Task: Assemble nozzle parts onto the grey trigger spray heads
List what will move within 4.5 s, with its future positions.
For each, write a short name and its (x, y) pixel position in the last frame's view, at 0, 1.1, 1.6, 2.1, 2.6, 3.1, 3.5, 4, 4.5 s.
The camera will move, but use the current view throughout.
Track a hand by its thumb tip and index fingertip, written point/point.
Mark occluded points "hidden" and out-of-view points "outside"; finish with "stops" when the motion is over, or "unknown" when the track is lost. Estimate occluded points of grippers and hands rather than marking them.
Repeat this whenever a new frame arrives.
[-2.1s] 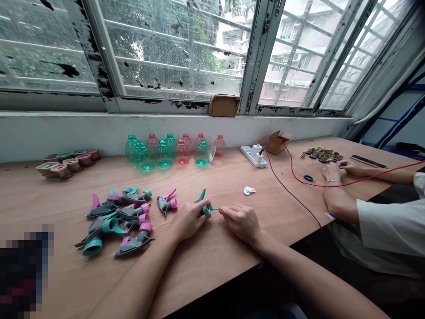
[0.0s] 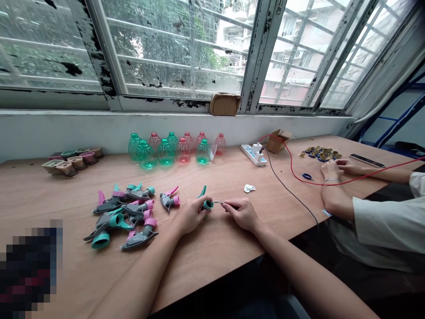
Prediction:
grey spray head with teal trigger and collar: (205, 202) (198, 197) (199, 199) (183, 200) (166, 202) stops
metal tweezers: (222, 203) (247, 175) (217, 174) (223, 178) stops
left hand: (209, 209)/(213, 205) (201, 204)/(204, 195) (199, 207)/(208, 199) (183, 196)/(187, 187) (214, 223)/(218, 212) (213, 222)/(217, 211) stops
right hand: (224, 204)/(222, 210) (245, 180)/(244, 180) (218, 179)/(215, 171) (208, 194)/(206, 190) (210, 196)/(206, 191) (211, 198)/(207, 193) (211, 197)/(207, 193) stops

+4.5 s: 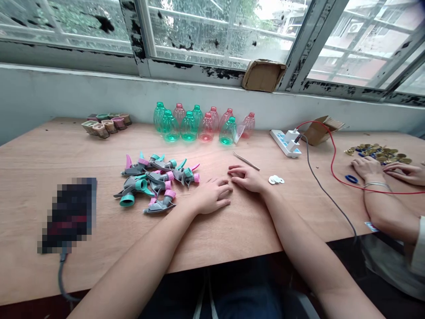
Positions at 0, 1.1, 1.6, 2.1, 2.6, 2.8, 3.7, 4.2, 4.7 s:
grey spray head with teal trigger and collar: (185, 175) (185, 175) (184, 170) (184, 165) (183, 159) (214, 155) (220, 173) (219, 174) (217, 175)
small white gasket: hidden hidden hidden hidden (281, 179) (273, 178) (225, 172) (222, 175) hidden
left hand: (231, 202)/(236, 191) (231, 203)/(234, 196) (212, 174)/(211, 163) (199, 170)/(202, 166) (198, 167)/(207, 162) (216, 173)/(229, 173) (223, 182)/(227, 167) (222, 183)/(228, 169) (221, 183)/(228, 172)
right hand: (234, 179)/(228, 174) (233, 179)/(228, 175) (243, 170)/(242, 167) (281, 180)/(280, 176) (278, 185)/(280, 179) (277, 174)/(280, 170) (226, 174)/(224, 172) (224, 177)/(222, 176) (223, 178)/(221, 179)

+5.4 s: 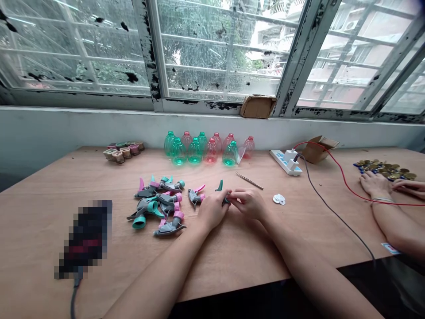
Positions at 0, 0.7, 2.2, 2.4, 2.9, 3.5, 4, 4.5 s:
grey spray head with teal trigger and collar: (224, 197) (224, 196) (224, 196) (225, 196) (224, 194) (226, 194) (236, 181) (233, 180)
left hand: (227, 204)/(232, 193) (227, 203)/(231, 190) (227, 203)/(232, 191) (228, 203)/(232, 191) (227, 202)/(233, 189) (221, 203)/(229, 183) (209, 197)/(214, 186) (215, 199)/(215, 193)
right hand: (231, 200)/(227, 202) (231, 199)/(226, 198) (229, 197)/(228, 201) (229, 197)/(227, 200) (228, 195)/(225, 198) (228, 200)/(224, 191) (238, 189)/(238, 188) (267, 190)/(271, 188)

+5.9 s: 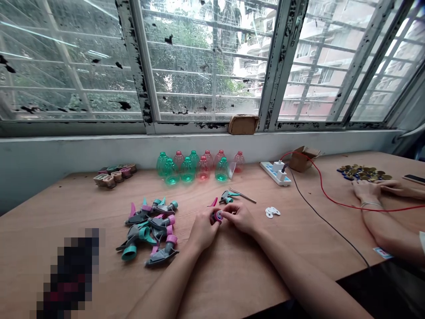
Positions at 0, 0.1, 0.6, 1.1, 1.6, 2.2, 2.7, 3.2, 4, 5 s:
grey spray head with pink trigger and collar: (216, 214) (216, 214) (219, 215) (218, 217) (218, 217) (217, 216) (218, 216) (219, 213) (210, 200) (216, 200)
grey spray head with teal trigger and collar: (167, 208) (167, 208) (167, 208) (167, 208) (167, 208) (167, 208) (167, 208) (167, 208) (167, 208) (172, 200)
small white gasket: (220, 215) (220, 216) (221, 218) hidden hidden hidden hidden hidden (210, 201) hidden
left hand: (219, 221)/(224, 211) (220, 222)/(224, 213) (222, 223)/(226, 213) (222, 223)/(227, 215) (222, 224)/(228, 216) (222, 223)/(227, 217) (221, 223)/(226, 216) (221, 222)/(227, 214) (211, 204)/(214, 196) (175, 203)/(178, 194)
right hand: (221, 212)/(222, 215) (222, 213)/(221, 215) (221, 217)/(223, 216) (222, 218)/(219, 218) (221, 219)/(219, 220) (221, 218)/(220, 220) (221, 219)/(218, 219) (222, 216)/(220, 217) (266, 210)/(269, 205) (266, 199)/(266, 198)

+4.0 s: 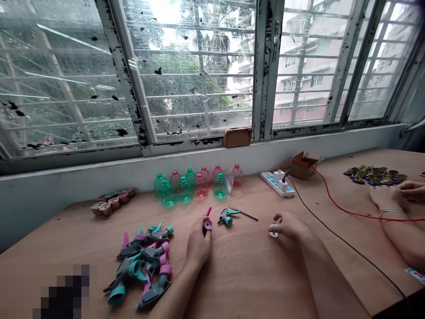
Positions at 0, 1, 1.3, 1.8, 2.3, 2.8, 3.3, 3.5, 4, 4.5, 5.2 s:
grey spray head with teal trigger and collar: (161, 235) (167, 227) (208, 234) (216, 250) stops
left hand: (209, 228)/(212, 219) (171, 230)/(174, 219) (208, 242)/(213, 229) (220, 257)/(230, 248) (224, 257)/(230, 242) (226, 257)/(229, 245) stops
right hand: (270, 229)/(273, 223) (269, 216)/(269, 215) (235, 230)/(231, 229) (225, 248)/(223, 247) (225, 248)/(225, 240) (223, 249)/(224, 248) (225, 249)/(224, 250) (225, 247)/(225, 249) (224, 248)/(228, 253) (223, 249)/(222, 251) (227, 241)/(227, 243)

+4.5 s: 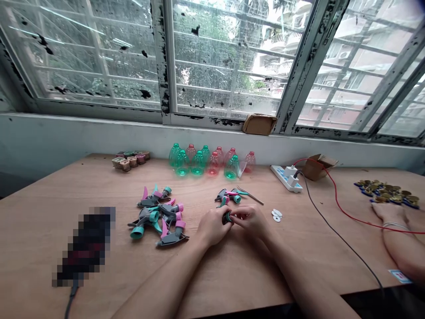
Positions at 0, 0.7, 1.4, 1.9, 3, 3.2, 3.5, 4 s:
grey spray head with teal trigger and collar: (226, 217) (228, 217) (216, 197) stops
grey spray head with pink trigger and collar: (171, 209) (171, 209) (171, 209) hidden hidden hidden hidden (239, 223)
small white gasket: hidden hidden hidden (267, 211) (236, 209) (235, 209) (237, 210) hidden
left hand: (232, 222)/(235, 216) (231, 222)/(235, 215) (210, 207)/(218, 192) (199, 204)/(199, 197) (181, 205)/(189, 201) (183, 205)/(189, 202) (180, 198)/(190, 192) (230, 223)/(244, 220)
right hand: (231, 216)/(229, 218) (236, 211)/(235, 213) (271, 215)/(270, 213) (267, 209)/(269, 213) (239, 211)/(235, 208) stops

